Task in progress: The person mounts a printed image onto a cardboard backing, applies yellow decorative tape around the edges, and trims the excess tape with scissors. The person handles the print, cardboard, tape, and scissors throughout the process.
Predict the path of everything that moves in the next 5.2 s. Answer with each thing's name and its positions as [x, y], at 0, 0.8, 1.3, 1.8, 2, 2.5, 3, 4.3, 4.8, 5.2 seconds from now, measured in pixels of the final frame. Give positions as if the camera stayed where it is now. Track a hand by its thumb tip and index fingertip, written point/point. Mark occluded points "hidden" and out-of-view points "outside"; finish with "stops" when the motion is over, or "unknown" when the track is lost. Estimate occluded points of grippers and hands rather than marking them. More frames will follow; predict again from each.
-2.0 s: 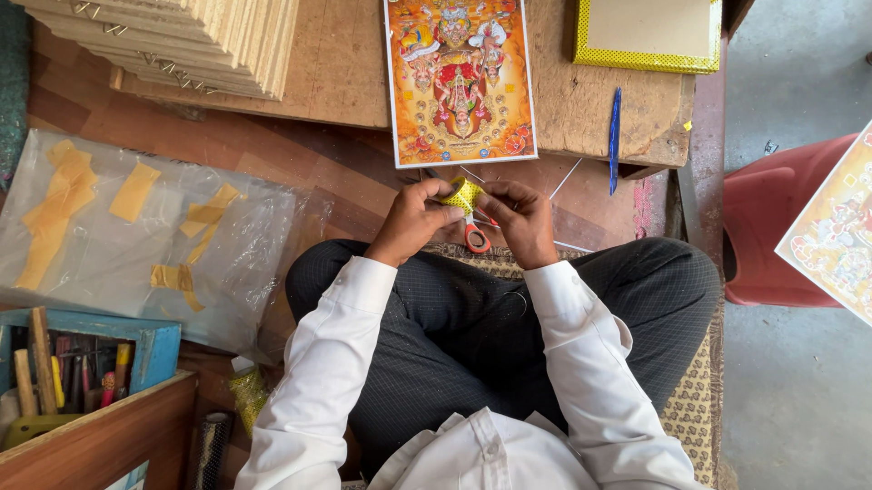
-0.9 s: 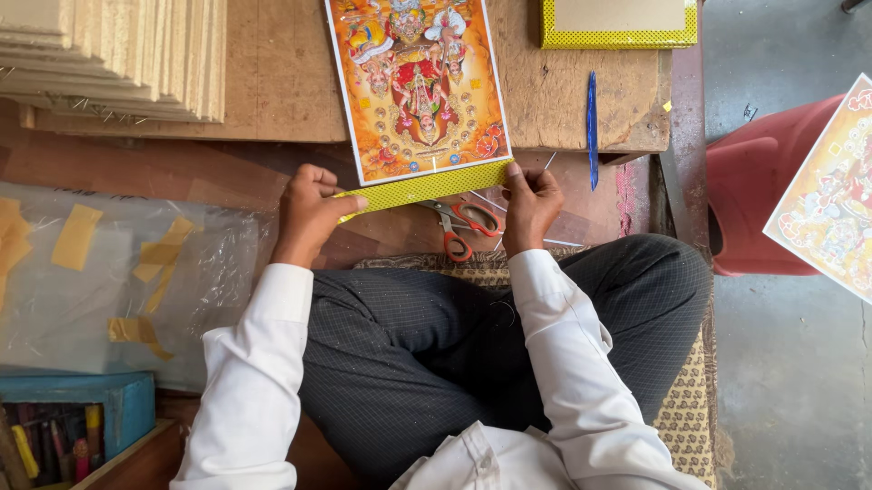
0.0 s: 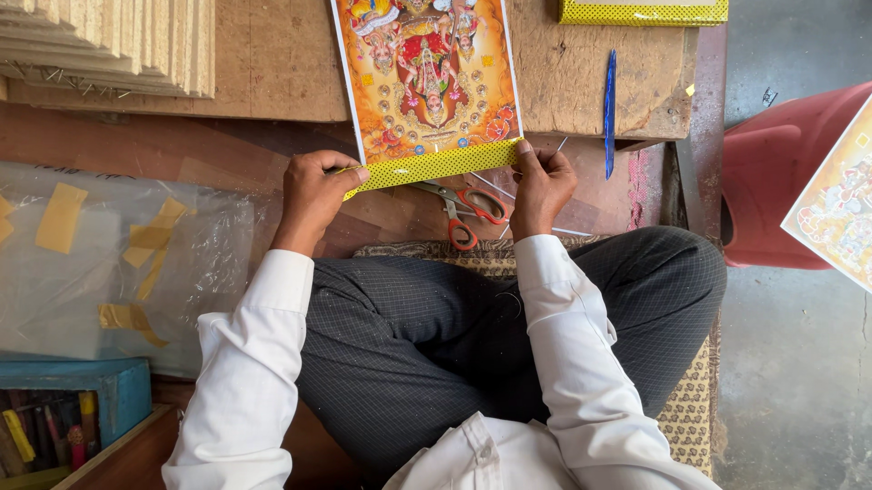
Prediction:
roll of yellow dotted tape: [343, 182] [350, 179] [351, 179] [358, 178] [364, 177] [365, 170] [417, 177] hidden hidden hidden
blue craft knife: [609, 113] [609, 113] [609, 113] [609, 113] [609, 113] [609, 113] [611, 69] [438, 202] [469, 240] [551, 190]
left hand: [365, 173]/[358, 168] [368, 167]/[359, 168] [367, 167]/[360, 169] [375, 161]/[372, 161] [380, 157]/[378, 158] [376, 152]/[375, 153] [423, 155]/[421, 153] [415, 163]/[423, 125] stops
right hand: [525, 141]/[525, 153] [527, 137]/[529, 153] [525, 136]/[526, 152] [490, 145]/[509, 119] [404, 197]/[394, 157] [494, 163]/[512, 114] [593, 78]/[620, 71] [443, 207]/[436, 179] [471, 238]/[463, 219] [550, 130]/[554, 101]

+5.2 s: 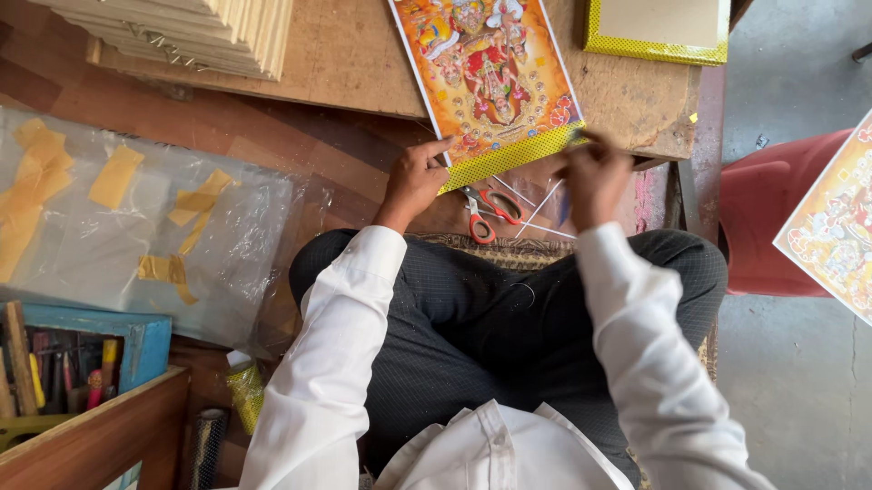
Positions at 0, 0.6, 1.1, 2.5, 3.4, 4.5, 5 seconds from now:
board with colourful deity print: [485, 79] [484, 71] [500, 75] [548, 100] [505, 139] [508, 119] [507, 119]
roll of yellow dotted tape: hidden [423, 188] [368, 68] [338, 66] stops
blue craft knife: [567, 201] [645, 124] stops
left hand: [442, 170]/[451, 136] [425, 172]/[449, 139] [373, 72]/[351, 12] [472, 58]/[437, 1] [433, 119]/[432, 119] [430, 70]/[431, 94] [433, 70]/[436, 87]
right hand: [568, 150]/[573, 126] [496, 144]/[532, 111] [486, 146]/[539, 105] [620, 119]/[620, 101] [575, 127]/[567, 127] [502, 134]/[500, 115] [551, 112]/[541, 100]

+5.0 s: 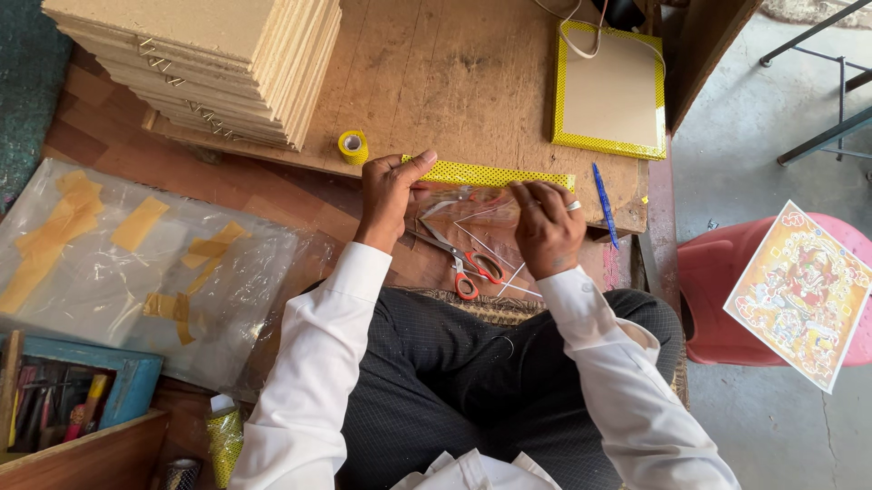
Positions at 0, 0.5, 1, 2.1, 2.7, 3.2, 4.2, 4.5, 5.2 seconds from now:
board with colourful deity print: [486, 191] [478, 195] [493, 195] [471, 186] [472, 190] [416, 270] [449, 311] stops
blue craft knife: [605, 204] [605, 204] [605, 204] [605, 204] [595, 200] [552, 231] [488, 345] [478, 338] [469, 345]
left hand: [429, 153]/[431, 166] [390, 163]/[392, 155] [475, 191]/[487, 170] [411, 158]/[398, 143] [406, 160]/[406, 169] [391, 175]/[407, 168] [508, 208]/[512, 236] [509, 211]/[516, 237] [499, 207]/[501, 232]
right hand: [525, 190]/[516, 179] [537, 192]/[539, 175] [523, 191]/[529, 175] [535, 191]/[546, 170] [585, 197]/[598, 194] [566, 217]/[556, 212] [511, 380]/[485, 329] [509, 377]/[477, 327] [517, 376]/[501, 342]

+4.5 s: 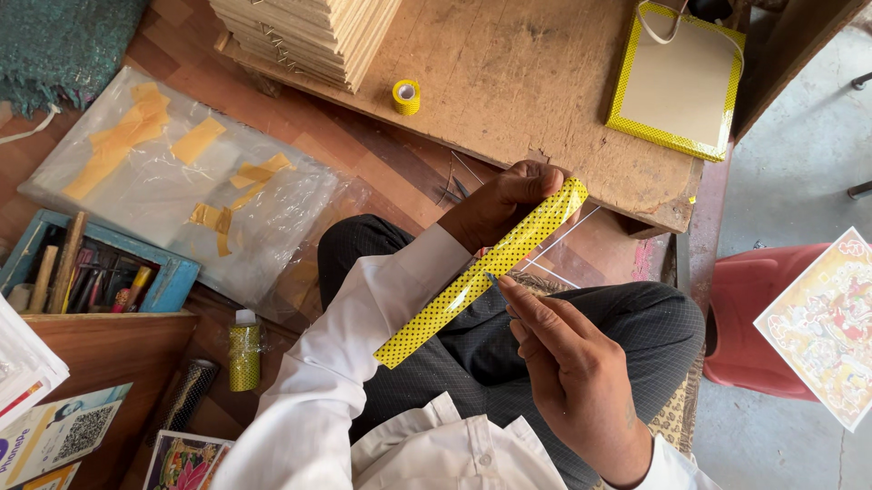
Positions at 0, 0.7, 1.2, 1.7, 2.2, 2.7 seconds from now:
blue craft knife: [504, 291] [494, 297] [486, 300] [538, 287] [501, 296] [592, 246]
left hand: [556, 177]/[558, 206] [547, 174]/[543, 201] [558, 178]/[545, 211] [546, 180]/[536, 204] [538, 171]/[538, 207] [522, 165]/[519, 190]
right hand: [527, 336]/[506, 278] [535, 337]/[525, 299] [512, 335]/[495, 294] [542, 311]/[536, 275] [499, 311]/[494, 273] [585, 271]/[598, 236]

